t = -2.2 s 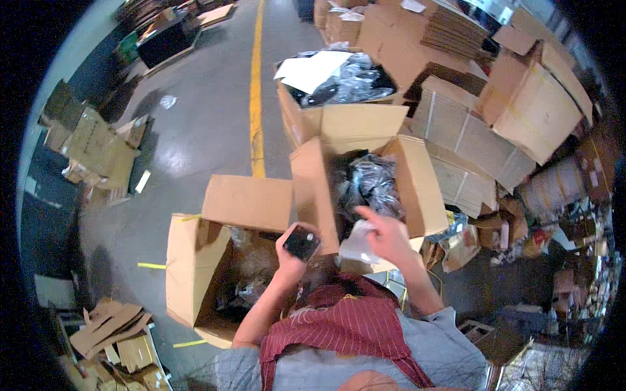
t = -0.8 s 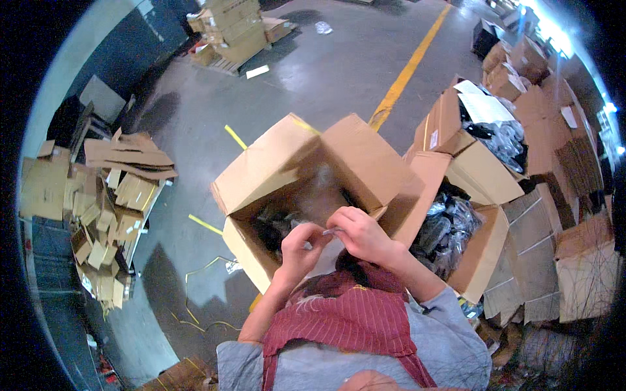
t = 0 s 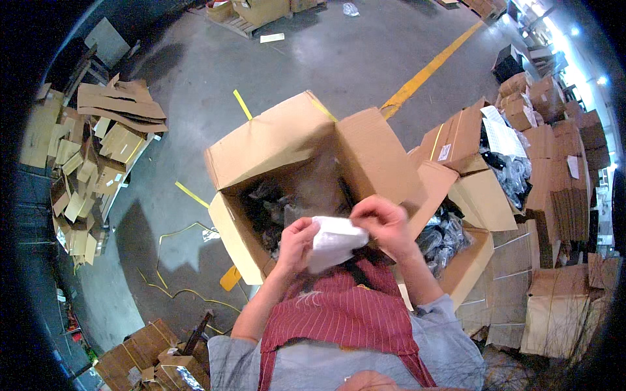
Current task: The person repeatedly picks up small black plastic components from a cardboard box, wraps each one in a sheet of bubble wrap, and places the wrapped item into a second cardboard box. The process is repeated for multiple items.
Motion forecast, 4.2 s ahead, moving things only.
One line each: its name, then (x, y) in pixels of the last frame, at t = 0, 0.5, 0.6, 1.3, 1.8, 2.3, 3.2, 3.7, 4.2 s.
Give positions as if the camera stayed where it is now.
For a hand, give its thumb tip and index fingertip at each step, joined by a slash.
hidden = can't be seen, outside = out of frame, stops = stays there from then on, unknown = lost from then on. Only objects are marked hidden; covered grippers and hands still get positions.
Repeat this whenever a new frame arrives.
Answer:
white sticker sheet: (335, 242) (376, 237) (377, 236) (382, 230) (395, 222) stops
black square-plate component: hidden hidden hidden hidden hidden hidden (325, 200) (306, 213) (299, 187)
left hand: (318, 224)/(322, 222) (344, 217)/(343, 215) (337, 205)/(335, 199) (327, 212)/(331, 201) (337, 212)/(336, 203) (333, 212)/(335, 203) (326, 212)/(328, 198) (317, 225)/(313, 212) (310, 193)/(306, 193)
right hand: (357, 221)/(357, 216) (379, 211)/(380, 209) (381, 212)/(382, 209) (380, 208)/(379, 207) (346, 202)/(348, 201) (374, 189)/(381, 191) (352, 198)/(355, 188) (339, 204)/(346, 191) (355, 212)/(355, 206)

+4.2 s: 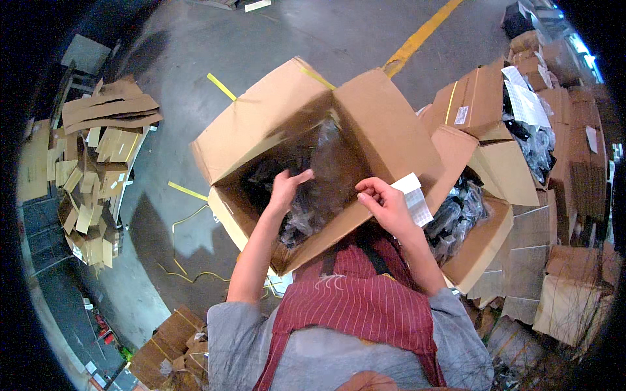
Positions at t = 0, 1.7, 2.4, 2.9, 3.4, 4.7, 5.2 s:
black square-plate component: (298, 166) (315, 191) (301, 204) (304, 206) (347, 194) hidden hidden
black square-plate component: hidden hidden hidden hidden (297, 200) (343, 222) (337, 204)
left hand: (311, 172)/(307, 171) (322, 205)/(308, 177) (320, 215)/(306, 193) (319, 214)/(303, 197) (312, 219)/(302, 182) (352, 221)/(358, 211) (349, 207)/(353, 197)
right hand: (362, 195)/(361, 187) (342, 198)/(343, 175) (325, 217)/(319, 196) (315, 227)/(320, 203) (355, 207)/(346, 190) (371, 209)/(366, 199) (379, 195)/(377, 188)

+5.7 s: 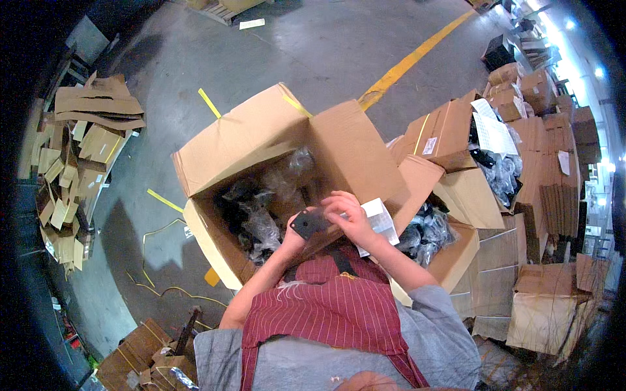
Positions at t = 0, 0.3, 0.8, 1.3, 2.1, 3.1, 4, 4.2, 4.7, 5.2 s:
white sticker sheet: (379, 223) (379, 223) (379, 223) (366, 228) (348, 230) (362, 229) (388, 308) (407, 307) (441, 316) (439, 277)
black square-plate component: (310, 224) (315, 230) (316, 229) (329, 234) (306, 226) (299, 228) (331, 220) (391, 233) (442, 236) hidden
left hand: (324, 226)/(322, 216) (329, 230)/(323, 218) (331, 232)/(325, 218) (339, 232)/(341, 216) (317, 229)/(316, 218) (314, 230)/(307, 217) (316, 200)/(334, 197) (397, 223)/(402, 221) (448, 221)/(449, 225) (429, 281)/(424, 258)
right hand: (329, 216)/(330, 213) (330, 215)/(331, 209) (331, 214)/(330, 200) (362, 211)/(364, 201) (353, 214)/(353, 205) (308, 224)/(308, 217) (379, 259)/(376, 251) (405, 268)/(405, 255) (457, 285)/(453, 281) (451, 252)/(450, 244)

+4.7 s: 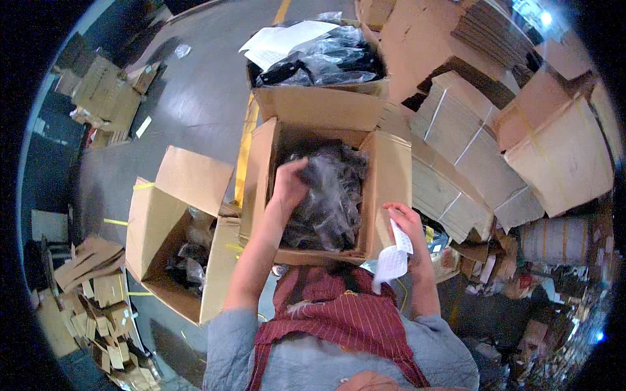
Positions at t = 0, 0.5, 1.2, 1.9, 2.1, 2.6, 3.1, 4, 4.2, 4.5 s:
white sticker sheet: (393, 256) (322, 222) hidden hidden hidden hidden hidden hidden (296, 238) (296, 238)
black square-plate component: hidden hidden hidden hidden hidden (182, 219) (184, 228) (258, 245) (294, 215) (335, 161)
black square-plate component: hidden hidden hidden hidden hidden (182, 206) (187, 218) (279, 255) (316, 228) (346, 179)
left hand: (304, 157)/(314, 158) (323, 232)/(309, 210) (202, 275)/(198, 268) (212, 238)/(208, 235) (216, 236)/(218, 237) (194, 238)/(202, 240) (184, 244)/(186, 236) (233, 221)/(248, 222) (278, 204)/(292, 207) (322, 170)/(330, 163)
right hand: (391, 208)/(385, 205) (317, 185)/(316, 177) (219, 204)/(214, 195) (240, 226)/(248, 206) (227, 227)/(235, 213) (182, 234)/(175, 214) (184, 243)/(177, 222) (248, 242)/(249, 230) (306, 223)/(306, 210) (356, 188)/(350, 167)

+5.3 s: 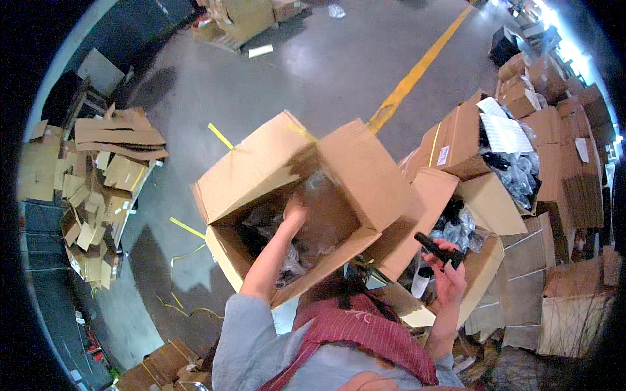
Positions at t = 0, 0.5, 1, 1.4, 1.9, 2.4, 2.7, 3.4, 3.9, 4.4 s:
white sticker sheet: (421, 283) (421, 283) (421, 283) (421, 283) (405, 267) (379, 287) (303, 293) (234, 287) (223, 298) (234, 304)
black square-plate component: (439, 250) (380, 256) (382, 258) (427, 269) hidden hidden hidden hidden hidden hidden
clear plastic bag: hidden (319, 225) (359, 234) (425, 250) hidden hidden hidden hidden hidden hidden
left hand: (305, 206)/(297, 199) (313, 213)/(311, 209) (357, 236)/(359, 226) (411, 276)/(424, 264) (386, 280)/(389, 263) (368, 304)/(358, 275) (289, 316)/(272, 293) (213, 313)/(203, 300) (200, 311)/(196, 306) (214, 317)/(211, 314)
right hand: (447, 265)/(444, 247) (395, 262)/(385, 252) (387, 269)/(387, 235) (426, 274)/(431, 263) (409, 259)/(421, 242) (401, 293)/(406, 267) (321, 311)/(310, 288) (235, 299)/(229, 291) (291, 269)/(287, 247) (318, 218)/(316, 215)

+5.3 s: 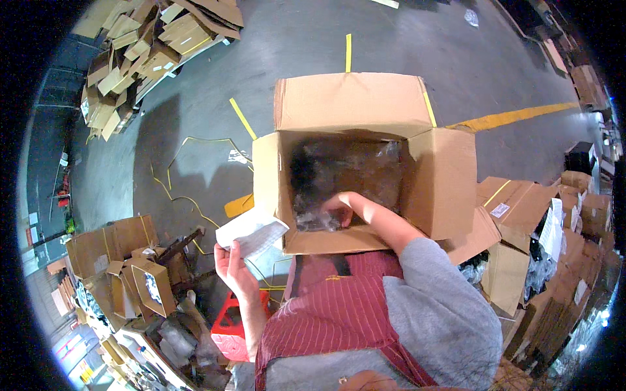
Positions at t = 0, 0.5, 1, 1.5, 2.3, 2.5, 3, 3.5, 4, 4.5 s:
white sticker sheet: (251, 234) (307, 224) (429, 214) (417, 215) (386, 220) (371, 230) (331, 256) (307, 226) (313, 226) (341, 238)
pair of black components with plastic wrap: hidden hidden hidden hidden (310, 229) (298, 230) (294, 241) (299, 256) (298, 253) (282, 229)
left hand: (234, 243)/(230, 237) (284, 227)/(281, 214) (340, 225)/(335, 215) (328, 226)/(330, 220) (353, 233)/(347, 193) (344, 250)/(330, 199) (319, 241)/(309, 226) (318, 250)/(309, 233) (318, 247)/(309, 228) (315, 242)/(303, 224)
right hand: (319, 218)/(322, 222) (346, 187)/(333, 194) (453, 218)/(460, 208) (444, 222)/(450, 214) (408, 233)/(414, 200) (397, 237)/(398, 206) (338, 244)/(328, 235) (332, 244)/(330, 238) (334, 243)/(334, 239) (350, 238)/(351, 235)

